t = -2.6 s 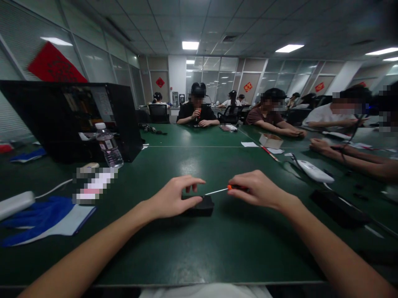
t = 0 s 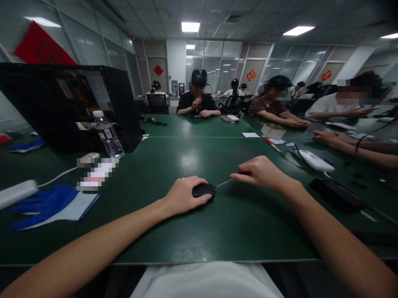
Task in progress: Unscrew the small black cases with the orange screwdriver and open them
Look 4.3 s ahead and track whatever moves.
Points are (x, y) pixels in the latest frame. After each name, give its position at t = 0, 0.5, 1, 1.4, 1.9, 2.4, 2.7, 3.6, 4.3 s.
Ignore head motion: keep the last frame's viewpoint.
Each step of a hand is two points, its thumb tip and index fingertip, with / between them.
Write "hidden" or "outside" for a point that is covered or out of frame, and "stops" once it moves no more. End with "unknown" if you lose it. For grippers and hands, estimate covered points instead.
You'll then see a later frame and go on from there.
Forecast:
orange and black screwdriver: (235, 178) (234, 178) (233, 180) (235, 183) (234, 180) (227, 183) (235, 180) (222, 182) (221, 179)
right hand: (231, 177)/(244, 180) (231, 177)/(244, 181) (230, 179)/(243, 182) (230, 180)/(249, 184) (227, 173)/(240, 181) (219, 175)/(230, 184) (229, 171)/(240, 180) (216, 186)/(217, 182) (219, 180)/(217, 178)

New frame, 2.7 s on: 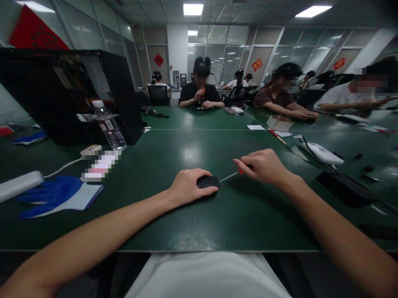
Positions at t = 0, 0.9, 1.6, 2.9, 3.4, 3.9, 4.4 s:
orange and black screwdriver: (240, 171) (226, 174) (225, 171) (223, 175) (222, 168) (222, 191) (222, 191)
left hand: (217, 191)/(212, 179) (207, 190)/(209, 178) (207, 188)/(209, 176) (208, 188)/(211, 177) (207, 189)/(209, 176) (207, 188)/(210, 177) (203, 187)/(208, 177)
right hand: (234, 163)/(244, 173) (220, 178)/(220, 174) (222, 172)/(220, 170) (219, 178)/(212, 175) (222, 171)/(220, 168) (213, 190)/(207, 179) (213, 187)/(209, 178)

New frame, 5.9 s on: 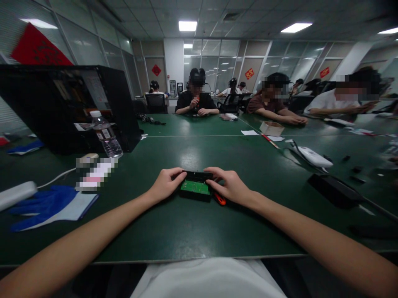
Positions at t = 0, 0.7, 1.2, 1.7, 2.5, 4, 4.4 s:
small black case with green circuit board: (196, 190) (197, 190) (197, 191) (197, 191) (196, 190) (216, 160) (291, 156)
flat black case lid: (197, 175) (197, 177) (197, 177) (196, 176) (195, 176) (183, 168) (185, 177)
left hand: (187, 174)/(189, 178) (193, 197)/(194, 174) (193, 198)/(195, 175) (193, 198)/(194, 173) (194, 198)/(194, 171) (176, 161)/(176, 167) (182, 167)/(181, 171)
right hand: (208, 182)/(202, 173) (211, 183)/(201, 173) (211, 182)/(201, 173) (209, 183)/(199, 173) (209, 184)/(198, 174) (219, 167)/(214, 151) (287, 153)/(296, 152)

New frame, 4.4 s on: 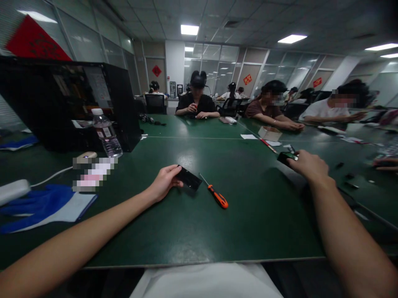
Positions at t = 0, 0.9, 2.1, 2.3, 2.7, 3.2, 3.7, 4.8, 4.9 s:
orange and black screwdriver: (215, 194) (215, 194) (200, 202) (201, 201) (201, 202) (200, 201) (201, 201) (199, 178) (201, 181)
flat black case lid: (188, 178) (204, 183) (295, 162) stops
small black case: (335, 196) (335, 196) hidden hidden hidden hidden (325, 192) (202, 186) (201, 190)
left hand: (186, 168)/(184, 172) (196, 180)/(199, 178) (200, 188)/(202, 187) (199, 188)/(202, 188) (199, 189)/(202, 189) (197, 188)/(202, 190) (198, 201)/(206, 199) (193, 184)/(202, 176) (195, 187)/(204, 179)
right hand: (287, 157)/(295, 156) (222, 166)/(218, 171) (292, 163)/(294, 163) (293, 164)/(296, 164) (294, 158)/(294, 158) (289, 159)/(286, 159) (305, 167)/(314, 170) (202, 191)/(202, 179) (204, 183)/(204, 175)

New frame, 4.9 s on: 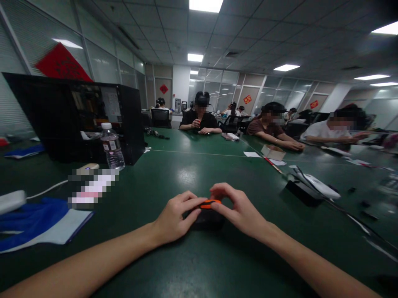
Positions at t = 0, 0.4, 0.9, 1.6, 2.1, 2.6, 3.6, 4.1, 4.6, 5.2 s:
orange and black screwdriver: (206, 204) (210, 192) (232, 180) (230, 183) (230, 185) (227, 185) (226, 180) (228, 182) stops
left hand: (198, 210)/(209, 201) (204, 215)/(209, 204) (206, 226)/(213, 209) (206, 227)/(213, 212) stops
right hand: (209, 206)/(209, 196) (216, 188)/(212, 182) (236, 174)/(226, 162) (236, 177)/(227, 166) (236, 179)/(228, 167) (222, 189)/(223, 164) (221, 190)/(227, 161) (221, 194)/(228, 164) (221, 195)/(226, 165) (220, 197)/(238, 159)

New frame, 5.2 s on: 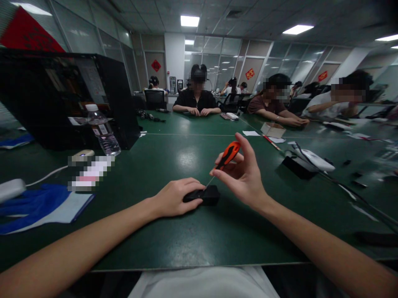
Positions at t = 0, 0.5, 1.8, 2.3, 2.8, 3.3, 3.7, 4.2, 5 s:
orange and black screwdriver: (224, 160) (217, 170) (220, 177) (220, 176) (219, 176) (219, 175) (220, 177) (216, 174) (214, 170)
left hand: (201, 202)/(207, 191) (200, 203)/(207, 191) (201, 203)/(208, 192) (201, 203)/(208, 192) (201, 203)/(208, 192) (201, 203)/(208, 192) (201, 203)/(208, 192) (203, 200)/(209, 188) (204, 194)/(206, 196)
right hand: (214, 174)/(233, 135) (211, 183)/(221, 149) (213, 188)/(227, 157) (213, 188)/(228, 157) (213, 188)/(227, 157) (214, 188)/(228, 157) (214, 188)/(228, 157) (213, 188)/(220, 154) (208, 190)/(222, 151)

